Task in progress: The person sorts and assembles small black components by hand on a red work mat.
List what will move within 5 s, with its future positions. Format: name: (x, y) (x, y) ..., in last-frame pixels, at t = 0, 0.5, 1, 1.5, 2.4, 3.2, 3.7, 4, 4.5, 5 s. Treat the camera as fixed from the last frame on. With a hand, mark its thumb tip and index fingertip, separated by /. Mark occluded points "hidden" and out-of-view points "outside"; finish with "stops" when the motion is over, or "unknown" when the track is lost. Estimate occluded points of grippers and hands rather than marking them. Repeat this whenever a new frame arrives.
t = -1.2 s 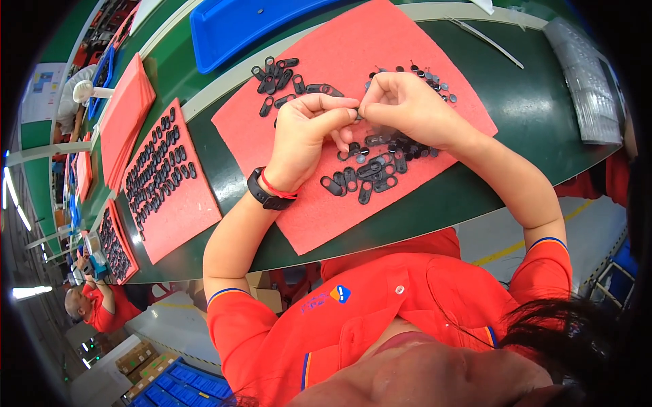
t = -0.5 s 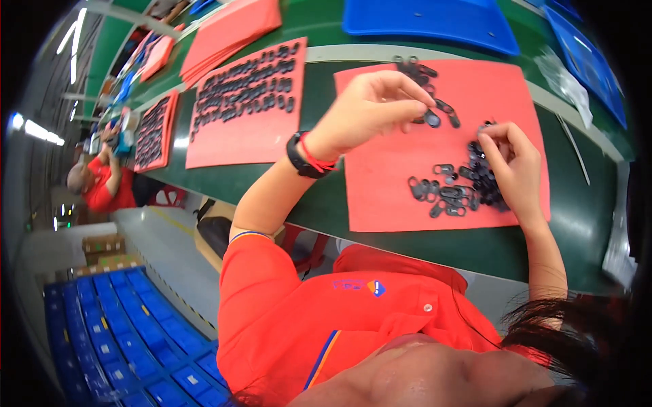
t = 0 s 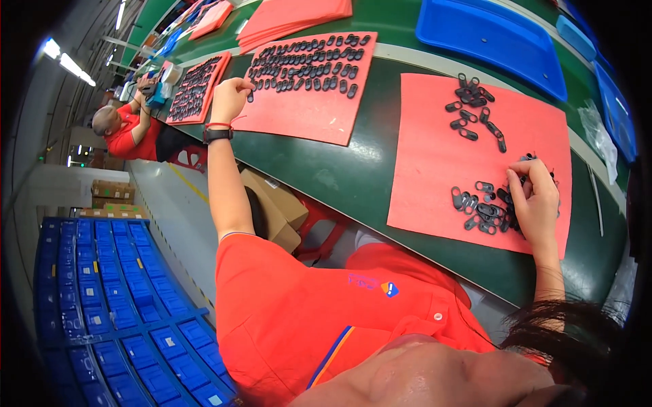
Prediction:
black oval plastic cover with round slider: (251, 97) (263, 84) hidden hidden hidden hidden hidden hidden hidden hidden
black oval plastic frame: hidden hidden hidden (472, 103) (502, 146) (504, 155) (506, 153) (505, 156) (503, 163) (504, 164)
left hand: (248, 90)/(251, 85) (259, 78)/(258, 73) (432, 120)/(412, 97) (471, 117)/(473, 101) (497, 154)/(500, 140) (506, 160)/(506, 150) (504, 150)/(508, 141) (501, 153)/(505, 147) (500, 162)/(505, 160) (503, 162)/(505, 161)
right hand: (515, 172)/(517, 170) (510, 180)/(514, 174) (503, 184)/(509, 182) (522, 167)/(518, 159) (519, 167)/(516, 154) (513, 168)/(518, 169) (516, 170)/(520, 161) (520, 169)/(522, 164) (515, 169)/(518, 168) (515, 169)/(519, 169)

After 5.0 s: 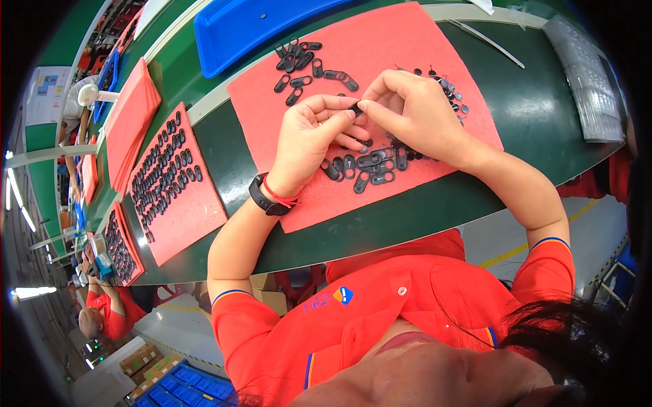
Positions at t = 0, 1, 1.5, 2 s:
right hand: (368, 104)/(374, 99) (370, 100)/(376, 94) (366, 108)/(372, 111) (367, 114)/(369, 118)

